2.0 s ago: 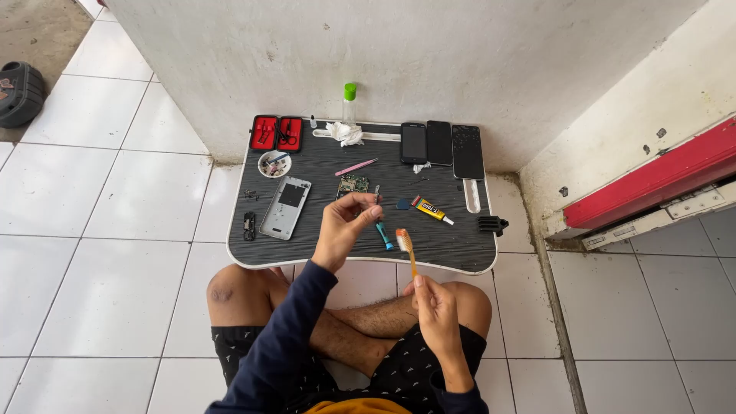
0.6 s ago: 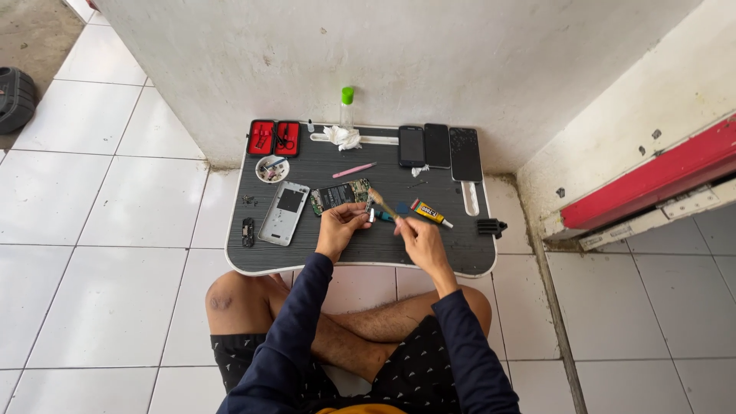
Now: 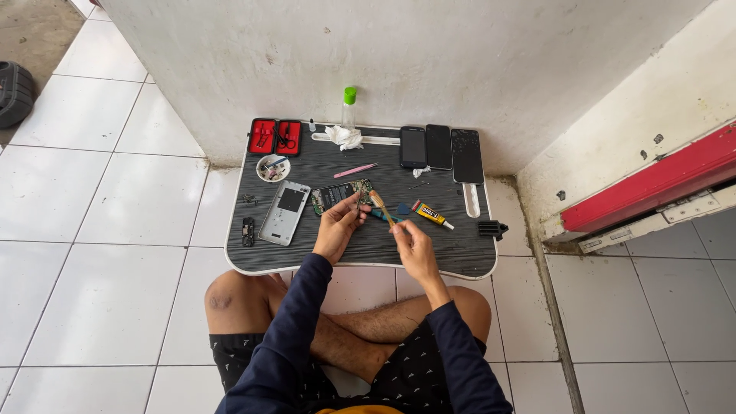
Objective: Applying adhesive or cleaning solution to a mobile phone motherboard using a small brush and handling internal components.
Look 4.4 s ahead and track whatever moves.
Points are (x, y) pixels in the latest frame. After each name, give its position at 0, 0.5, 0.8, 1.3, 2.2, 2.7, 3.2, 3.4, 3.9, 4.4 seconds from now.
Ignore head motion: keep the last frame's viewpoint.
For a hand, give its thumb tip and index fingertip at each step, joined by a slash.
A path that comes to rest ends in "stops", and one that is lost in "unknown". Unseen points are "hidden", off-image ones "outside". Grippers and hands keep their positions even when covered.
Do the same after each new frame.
left hand: (357, 210)/(361, 194) (362, 212)/(371, 201) (364, 212)/(375, 205) (358, 212)/(369, 198) (358, 213)/(369, 200) (358, 214)/(363, 196) (354, 214)/(360, 195) stops
right hand: (395, 228)/(389, 234) (390, 224)/(386, 229) (398, 228)/(397, 231) (391, 241)/(389, 242) (393, 229)/(391, 234) (387, 234)/(384, 243) (395, 233)/(393, 241) (393, 235)/(393, 243) (405, 228)/(406, 238) (391, 230)/(394, 239)

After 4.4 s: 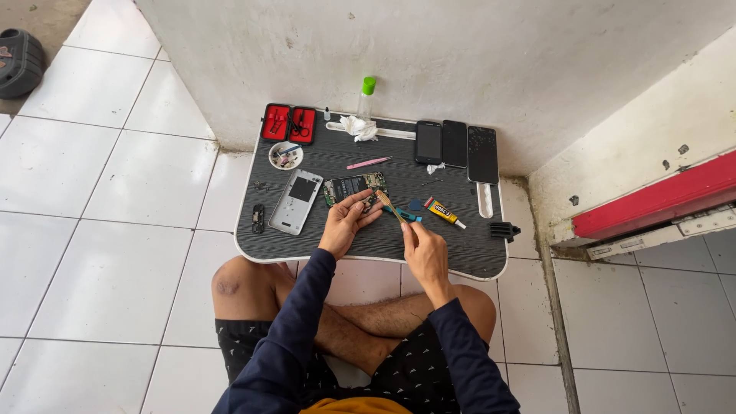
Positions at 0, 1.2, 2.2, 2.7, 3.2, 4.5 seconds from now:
orange toothbrush: (398, 216) (408, 189) (395, 215) (392, 225) (392, 225) hidden
left hand: (361, 204)/(370, 191) (374, 209)/(382, 202) (364, 202)/(373, 191) stops
right hand: (404, 225)/(405, 235) (398, 201)/(394, 206) (402, 228)/(397, 232) (397, 234)/(392, 237) (396, 236)/(392, 240) (368, 151)/(374, 139)

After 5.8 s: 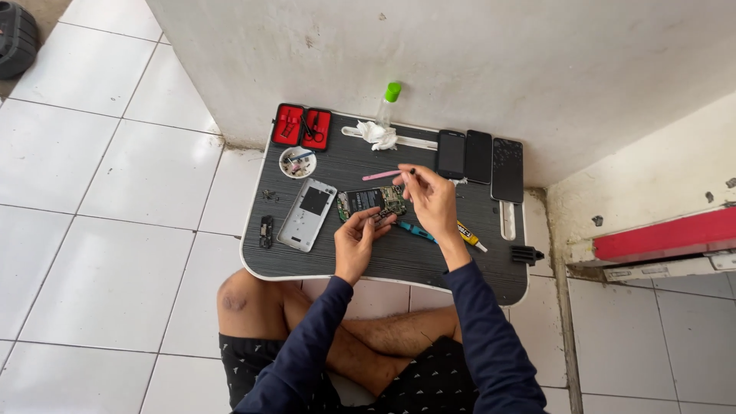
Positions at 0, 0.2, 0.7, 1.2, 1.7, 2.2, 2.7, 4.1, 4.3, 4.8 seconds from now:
tiny clear dropper bottle: (411, 175) (410, 215) (401, 225) (402, 224) (406, 222) (389, 228) (404, 222) stops
right hand: (405, 172)/(398, 168) (409, 218)/(415, 212) (396, 226)/(397, 222) (398, 225)/(398, 218) (402, 221)/(402, 213) (385, 229)/(385, 222) (401, 223)/(399, 215) stops

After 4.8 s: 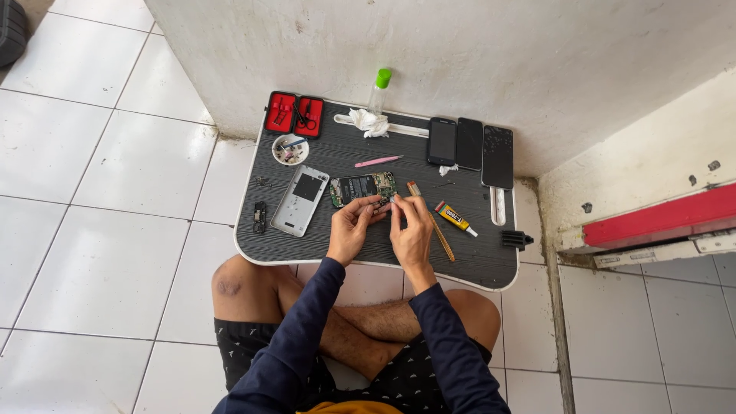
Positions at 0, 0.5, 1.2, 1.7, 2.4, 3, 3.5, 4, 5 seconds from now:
orange toothbrush: (434, 222) (434, 222) (434, 222) (434, 222) (434, 222) (432, 218) (430, 214) (441, 206) (399, 216)
tiny clear dropper bottle: (396, 201) (395, 202) (368, 130) (328, 97) stops
left hand: (371, 206)/(381, 196) (371, 205)/(381, 194) (368, 206)/(377, 194) (370, 203)/(378, 200) (374, 205)/(372, 214) (369, 200)/(378, 187) (372, 206)/(383, 195) (370, 207)/(380, 196) (370, 208)/(376, 192)
right hand: (393, 204)/(393, 197) (392, 205)/(390, 201) (370, 136)/(373, 129) (324, 102)/(329, 90) (329, 104)/(333, 98) (361, 120)/(374, 95) (431, 228)/(438, 221) (447, 228)/(447, 220) (404, 238)/(401, 222)

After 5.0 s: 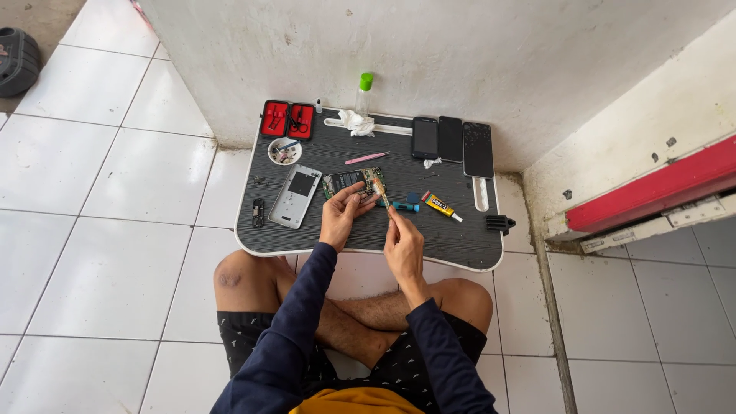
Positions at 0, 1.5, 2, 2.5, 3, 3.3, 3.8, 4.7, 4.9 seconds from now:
orange toothbrush: (388, 206) (382, 206) (373, 216) (367, 216) (384, 202) (379, 204) (381, 201) (367, 219) (386, 201)
right hand: (392, 223)/(388, 209) (383, 223)/(382, 208) (376, 233)/(374, 217) (372, 235)/(368, 216) (386, 219)/(384, 203) (383, 223)/(380, 206) (384, 222)/(383, 206) (374, 238)/(369, 221) (390, 219)/(388, 205)

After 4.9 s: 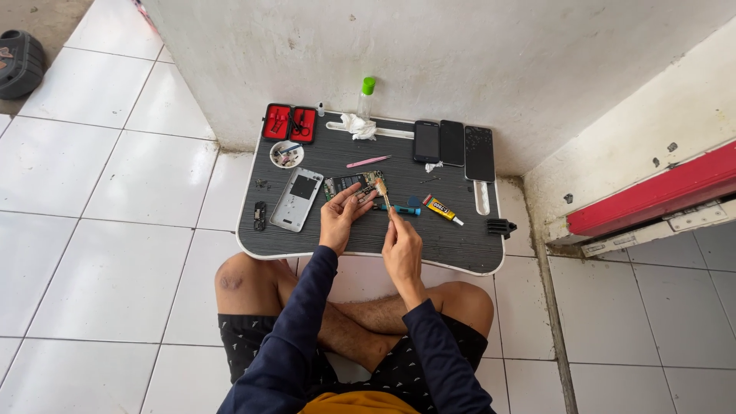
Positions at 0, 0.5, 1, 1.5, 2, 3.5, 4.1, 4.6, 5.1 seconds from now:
orange toothbrush: (388, 206) (379, 217) (387, 204) (372, 215) (374, 217) (397, 199) (376, 207) (375, 213) (393, 201)
right hand: (392, 224)/(390, 209) (383, 233)/(380, 217) (392, 224)/(390, 208) (375, 233)/(371, 216) (377, 235)/(374, 217) (401, 213)/(399, 198) (382, 232)/(376, 211) (383, 235)/(377, 216) (399, 219)/(395, 202)

